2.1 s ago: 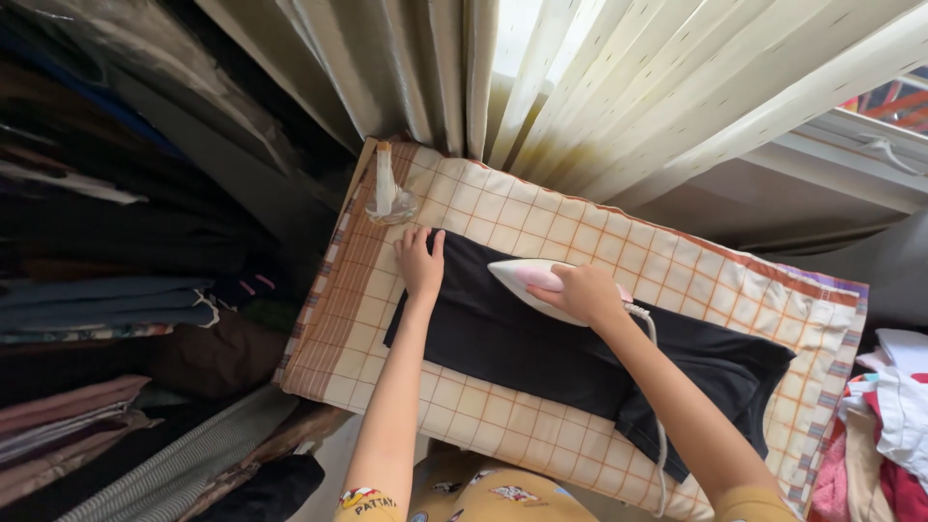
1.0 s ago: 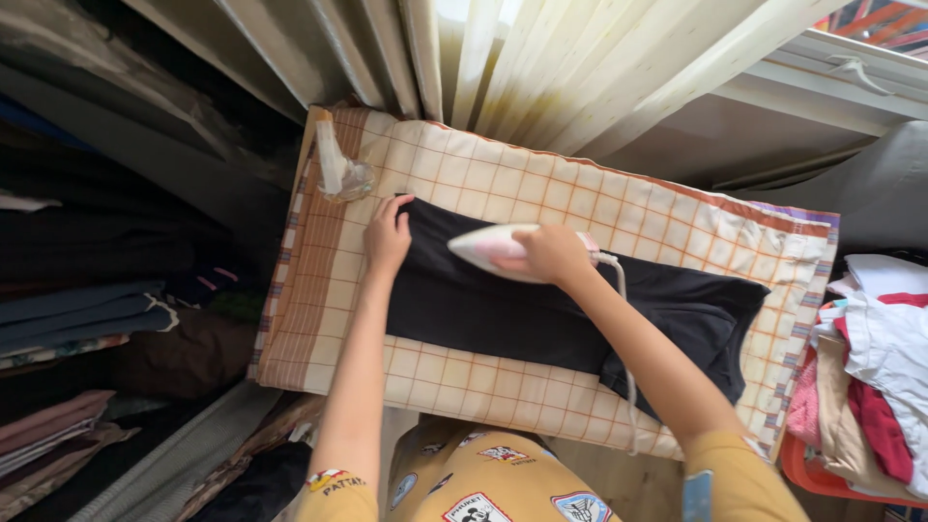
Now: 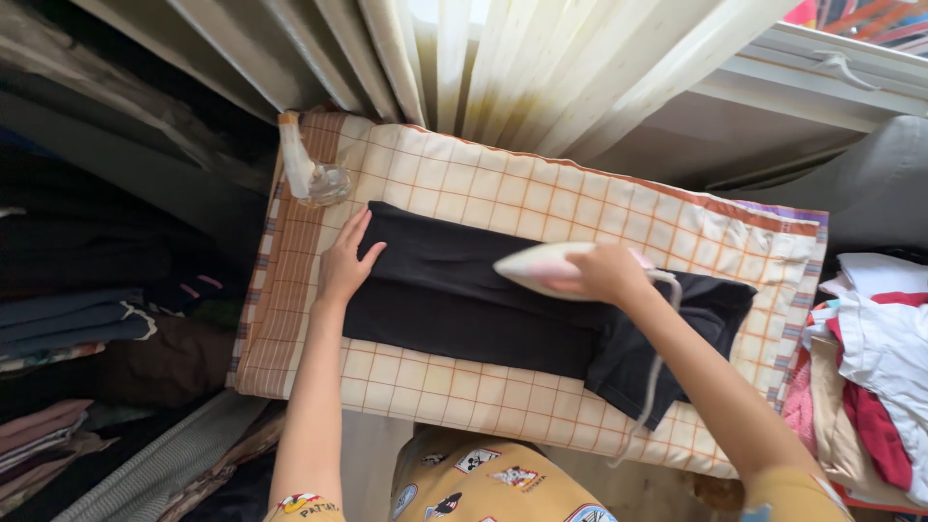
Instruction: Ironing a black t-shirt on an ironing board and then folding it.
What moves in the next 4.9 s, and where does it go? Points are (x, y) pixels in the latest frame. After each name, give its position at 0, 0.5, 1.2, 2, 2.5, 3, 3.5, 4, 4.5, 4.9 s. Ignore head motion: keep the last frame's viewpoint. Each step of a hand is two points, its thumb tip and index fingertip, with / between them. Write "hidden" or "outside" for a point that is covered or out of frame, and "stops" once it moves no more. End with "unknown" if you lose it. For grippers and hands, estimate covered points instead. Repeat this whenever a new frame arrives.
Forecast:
pink and white iron: (563, 271) (407, 211) (443, 230) (742, 283) (800, 321) (800, 321) (800, 321) (759, 286) (655, 333) (724, 356)
black t-shirt: (536, 307) (536, 307) (536, 307) (536, 307) (541, 323) (535, 317) (537, 315) (537, 315) (537, 315) (594, 326)
left hand: (383, 243)/(368, 209) (328, 240)/(320, 232) (340, 261)/(342, 263) (539, 365)/(550, 359) (585, 406)/(597, 399) (614, 323)/(617, 311) (618, 326)/(623, 292) (382, 256)/(333, 254) (366, 257)/(344, 236) (527, 315)/(534, 258)
right hand: (551, 284)/(578, 268) (385, 225)/(420, 211) (417, 233)/(454, 229) (732, 284)/(757, 271) (649, 453)/(661, 438) (704, 345)/(703, 335) (722, 357)/(714, 330) (752, 291)/(773, 281) (629, 342)/(662, 336) (730, 339)/(748, 353)

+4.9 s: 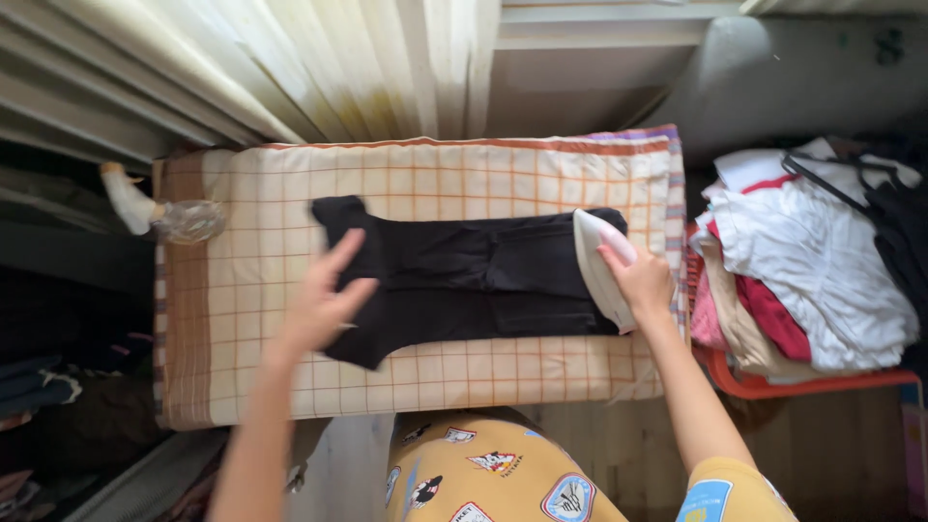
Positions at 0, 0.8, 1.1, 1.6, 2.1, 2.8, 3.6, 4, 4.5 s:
pink and white iron: (605, 267) (607, 275) (545, 256) (543, 244) (543, 239) (506, 275) (653, 236) stops
black t-shirt: (464, 278) (532, 284) (524, 287) (524, 287) (524, 287) (524, 287) (437, 290) stops
left hand: (371, 287)/(361, 234) (450, 252)/(427, 258) (444, 235)/(432, 231) (445, 336)/(461, 336) (427, 342)/(431, 350) (436, 303)/(428, 294) (351, 295)/(313, 280) (351, 262)/(343, 262) (337, 252)/(331, 251)
right hand: (599, 249)/(625, 256) (596, 275)/(616, 267) (521, 261)/(560, 250) (518, 245)/(554, 235) (515, 241)/(549, 228) (476, 266)/(504, 259) (575, 211)/(573, 203) (501, 227)/(506, 216) (499, 219)/(506, 201)

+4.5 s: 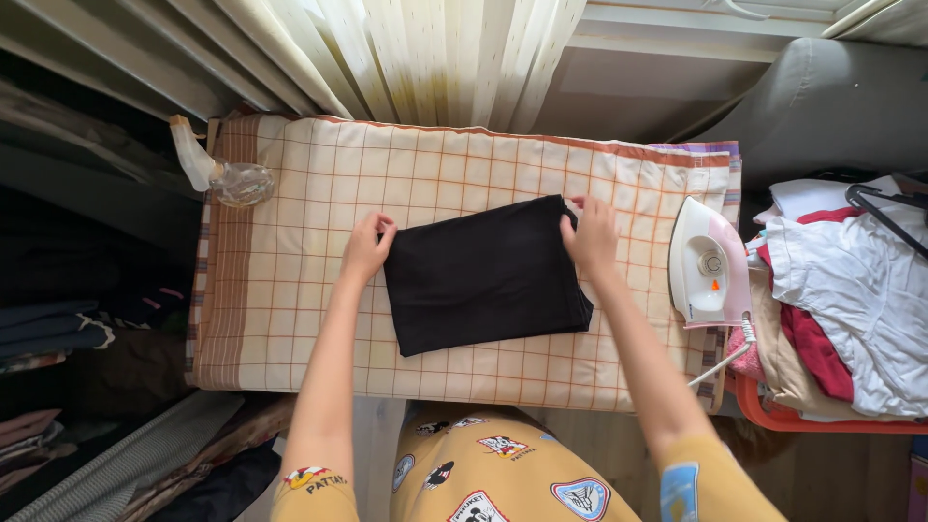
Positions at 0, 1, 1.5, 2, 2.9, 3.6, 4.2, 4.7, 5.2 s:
pink and white iron: (708, 265) (565, 277) (538, 301) (559, 275) (443, 307) (479, 370) (596, 287) (617, 288) (506, 263)
black t-shirt: (484, 277) (473, 282) (473, 282) (473, 282) (473, 282) (473, 282) (478, 288) (395, 279) (413, 286)
left hand: (395, 228)/(389, 226) (383, 232)/(371, 231) (399, 305)/(387, 296) (418, 350)/(413, 360) (380, 354)/(393, 351) (293, 377)/(293, 372) (415, 322)/(405, 283) (458, 352)/(477, 288) (426, 342)/(430, 318)
right hand: (560, 223)/(570, 207) (568, 274)/(578, 266) (531, 293)/(550, 293) (560, 267)/(576, 272) (420, 326)/(445, 303) (460, 389)/(481, 365) (594, 274)/(611, 286) (618, 271)/(628, 274) (493, 256)/(516, 261)

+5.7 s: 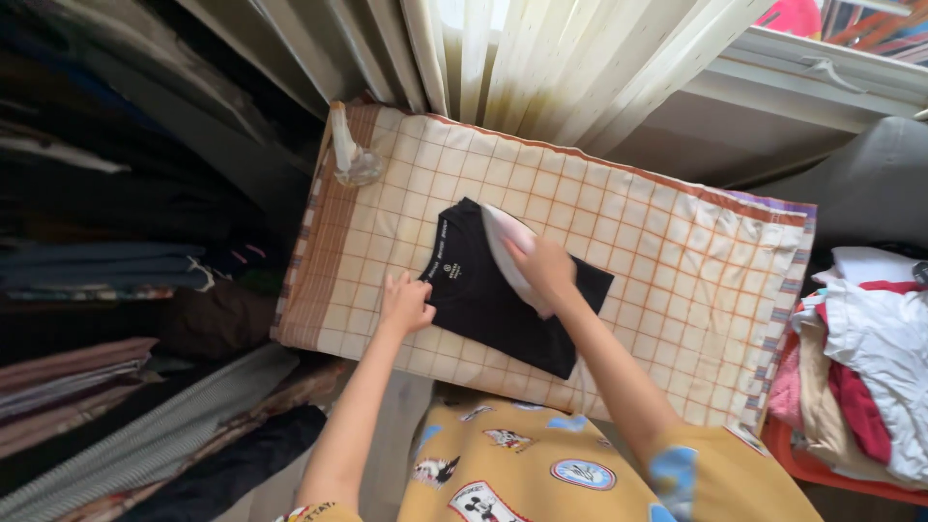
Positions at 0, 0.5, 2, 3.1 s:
pink and white iron: (518, 257) (614, 286) (543, 287) (672, 321)
black t-shirt: (508, 293) (512, 289) (500, 298) (514, 314)
left hand: (425, 303)/(423, 297) (424, 308)/(419, 304) (413, 306)/(410, 302) (532, 364)/(532, 360)
right hand: (507, 239)/(529, 250) (594, 278)/(615, 297) (535, 264)/(554, 277) (647, 347)/(664, 341)

